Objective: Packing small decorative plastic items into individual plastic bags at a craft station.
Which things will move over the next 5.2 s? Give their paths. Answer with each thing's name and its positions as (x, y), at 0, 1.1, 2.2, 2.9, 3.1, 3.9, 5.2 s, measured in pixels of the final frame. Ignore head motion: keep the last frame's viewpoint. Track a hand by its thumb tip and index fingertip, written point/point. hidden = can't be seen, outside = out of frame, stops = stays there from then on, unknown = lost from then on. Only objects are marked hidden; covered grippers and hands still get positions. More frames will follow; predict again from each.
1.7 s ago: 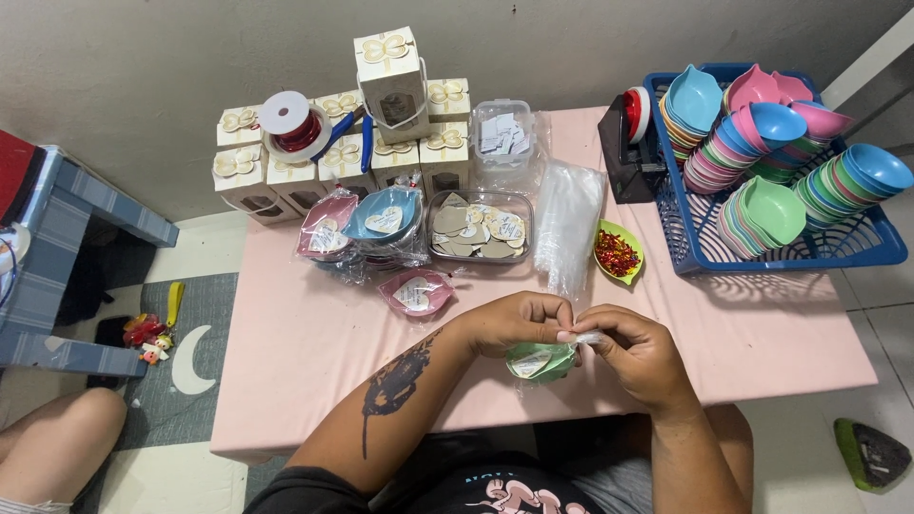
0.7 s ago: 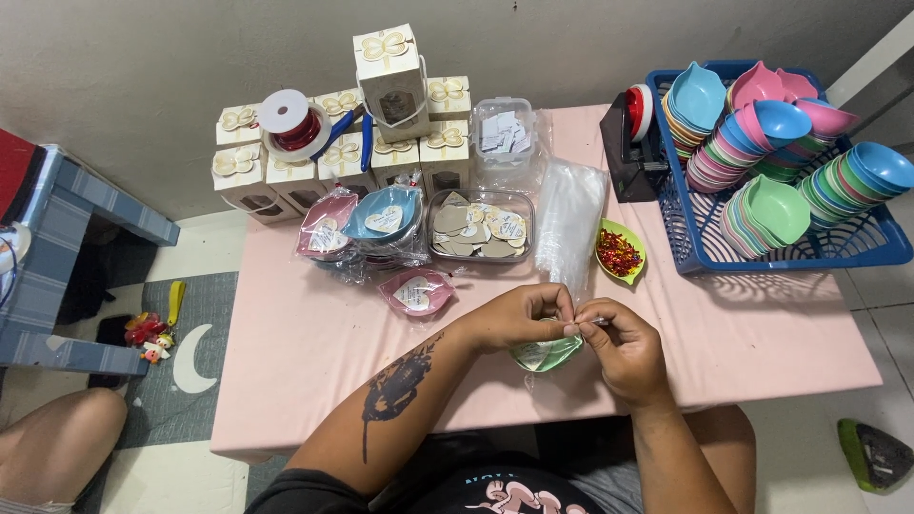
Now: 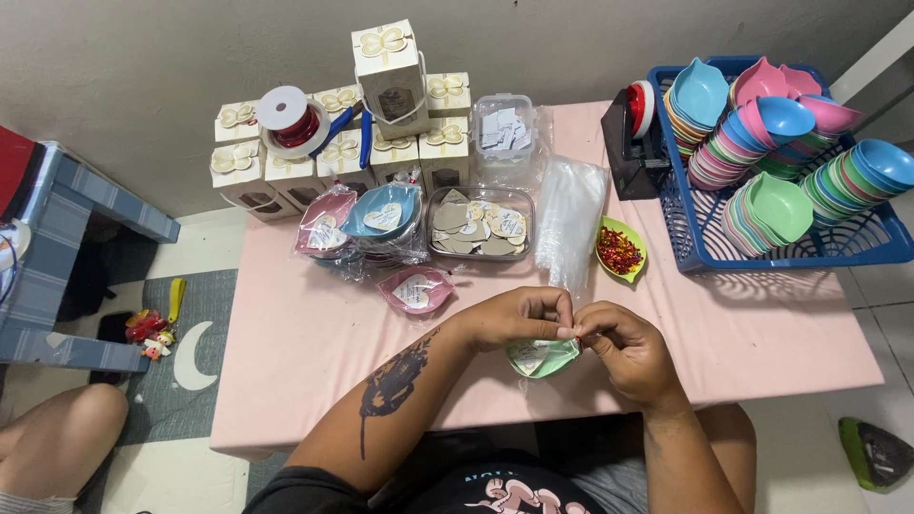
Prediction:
right hand: (584, 331)/(581, 332) (582, 334)/(577, 333) (594, 323)/(589, 312) (595, 324)/(591, 316) (592, 331)/(587, 322) (587, 337)/(578, 338) (578, 340)/(578, 342)

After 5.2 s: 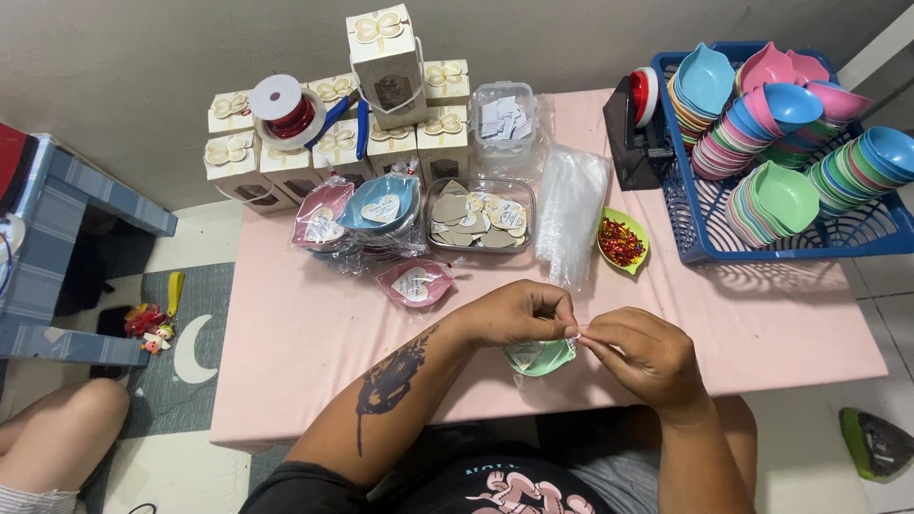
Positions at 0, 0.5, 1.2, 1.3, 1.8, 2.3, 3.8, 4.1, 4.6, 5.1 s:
bagged green leaf dish with heart tag: (540, 354) (551, 346) (552, 341) (554, 339) (570, 334) (576, 332) (450, 294) (436, 290) (435, 290) (454, 305)
left hand: (576, 340)/(575, 335) (577, 324)/(575, 322) (574, 318)/(573, 318) (577, 317)/(576, 318) (575, 319)/(579, 301) (594, 359)/(594, 297) (462, 302)/(456, 271) (444, 296)/(436, 285) (446, 307)/(435, 269) (455, 323)/(443, 283)
right hand: (580, 333)/(579, 335) (587, 327)/(589, 325) (586, 319)/(588, 318) (587, 318)/(589, 313) (596, 313)/(591, 311) (605, 309)/(600, 318) (607, 320)/(587, 327) (596, 323)/(584, 326) (587, 327)/(581, 331) (581, 329)/(580, 335)

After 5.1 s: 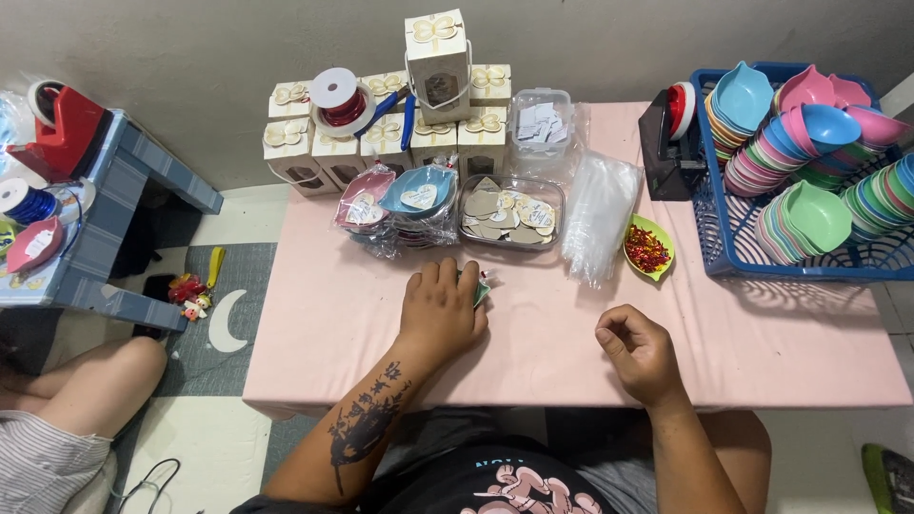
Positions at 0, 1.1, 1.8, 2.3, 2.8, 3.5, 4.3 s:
bagged green leaf dish with heart tag: (478, 293) (479, 291) (437, 261) (433, 268) stops
left hand: (478, 310)/(470, 272) (478, 303)/(470, 278) (477, 280)/(483, 250) (551, 300)/(554, 284) (571, 272)/(576, 272) (576, 275)/(574, 274) (554, 290)/(545, 291)
right hand: (599, 326)/(598, 332) (589, 333)/(592, 337) (586, 334)/(590, 337) (598, 320)/(597, 323) (600, 306)/(593, 290) (585, 287)/(587, 283) (621, 286)/(583, 270)

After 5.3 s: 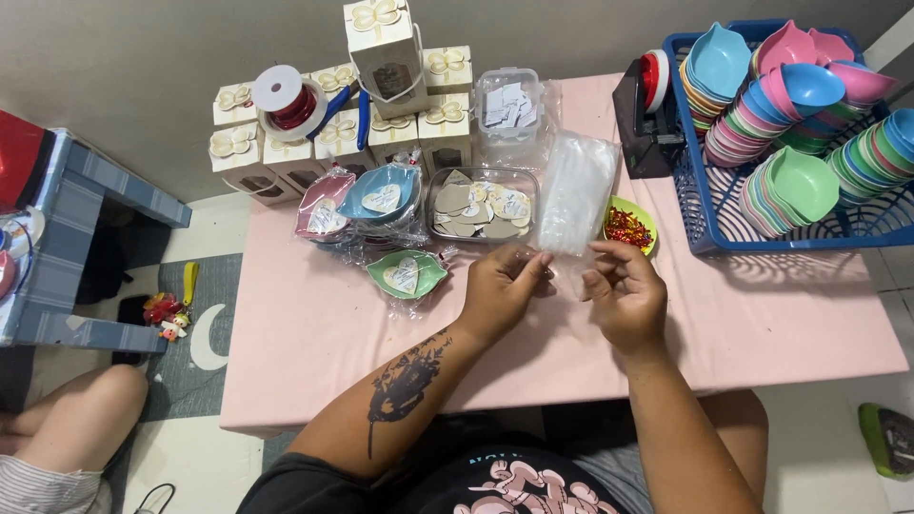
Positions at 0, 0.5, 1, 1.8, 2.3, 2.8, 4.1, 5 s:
clear plastic bag: (561, 271) (569, 279) (574, 287) (572, 289) (551, 275) (544, 270) (554, 280) (561, 283)
green leaf-shaped dish: (804, 184) (804, 184) (801, 178) (796, 182) (687, 224) (615, 282) (620, 305) (564, 273)
left hand: (547, 256)/(546, 266) (552, 261)/(556, 268) (557, 268)/(555, 283) (557, 269)/(555, 280) (533, 253)/(540, 264) (518, 242)/(528, 255) (538, 242)/(551, 261) (561, 265)/(555, 255)
right hand: (587, 268)/(598, 244) (620, 260)/(627, 237) (793, 211)/(803, 188) (800, 202)/(808, 202) (704, 261)/(705, 258) (625, 315)/(616, 310) (648, 302)/(650, 266) (600, 285)/(591, 293)

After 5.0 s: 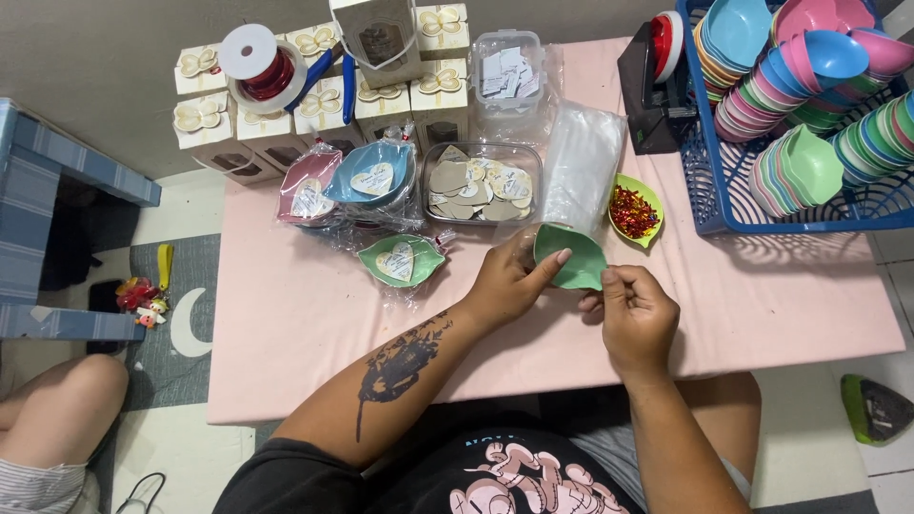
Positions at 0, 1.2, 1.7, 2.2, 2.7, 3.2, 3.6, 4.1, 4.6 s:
clear plastic bag: (567, 267) (575, 267) (565, 286) (541, 329) (546, 326) (553, 251) (565, 251) (570, 256) (576, 254)
green leaf-shaped dish: (570, 257) (571, 260) (546, 274) (535, 312) (540, 310) (535, 241) (549, 248) (555, 253) (557, 250)
heart-shaped paper tag: (513, 184) (513, 184) (513, 184) (513, 184) (511, 179) (654, 220) (638, 244) (609, 253) (561, 254)
left hand: (568, 249)/(561, 238) (553, 263)/(553, 235) (545, 257)/(554, 242) (548, 302)/(570, 285) (551, 295)/(571, 278) (518, 238)/(529, 213) (534, 243)/(545, 211) (544, 245)/(552, 217) (537, 240)/(555, 218)
right hand: (608, 270)/(598, 277) (622, 270)/(616, 271) (641, 273)/(611, 289) (522, 200)/(524, 180) (516, 177)/(512, 182) (682, 231)/(675, 211) (662, 247)/(674, 245) (629, 249)/(638, 246) (624, 277)/(607, 261)

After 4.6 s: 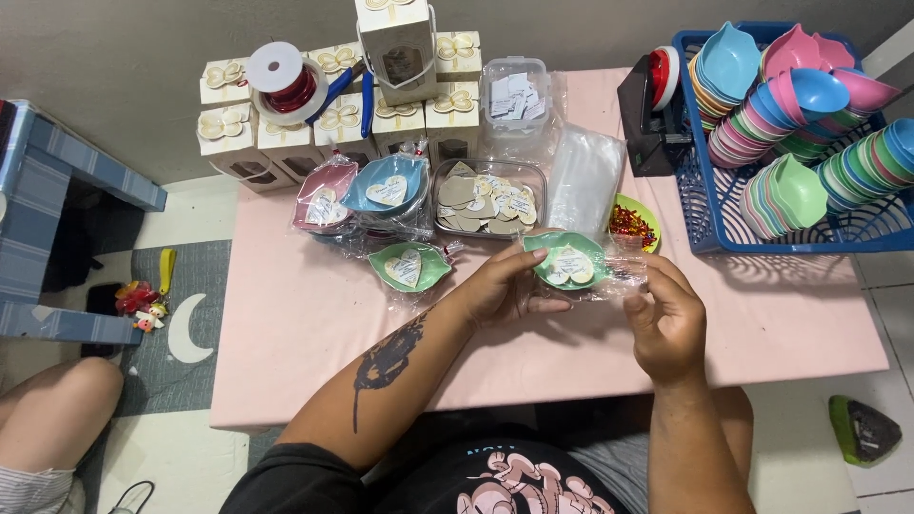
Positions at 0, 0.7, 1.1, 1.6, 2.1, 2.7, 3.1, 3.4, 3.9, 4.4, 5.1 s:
clear plastic bag: (583, 266) (588, 276) (576, 293) (578, 299) (576, 306) (564, 319) (564, 308) (574, 301) (575, 298) (575, 292) (584, 304)
green leaf-shaped dish: (564, 261) (578, 275) (562, 295) (566, 301) (561, 309) (557, 321) (558, 311) (565, 302) (568, 301) (571, 292) (577, 304)
heart-shaped paper tag: (568, 266) (574, 275) (553, 292) hidden hidden hidden hidden hidden hidden hidden hidden
left hand: (545, 252)/(561, 231) (585, 315)/(569, 234) (576, 322)/(575, 258) (564, 315)/(577, 271) (554, 298)/(565, 289) (557, 328)/(568, 301) (559, 314)/(563, 291) (573, 316)/(564, 282) (583, 313)/(574, 283) (578, 300)/(571, 283) (585, 315)/(607, 267)
right hand: (630, 287)/(613, 272) (631, 279)/(629, 281) (588, 294)/(585, 295) (586, 285)/(586, 285) (593, 294)/(588, 292) (574, 330)/(569, 315) (578, 308)/(571, 303) (588, 291)/(589, 281) (589, 293)/(587, 290) (594, 290)/(590, 291) (603, 312)/(600, 315)

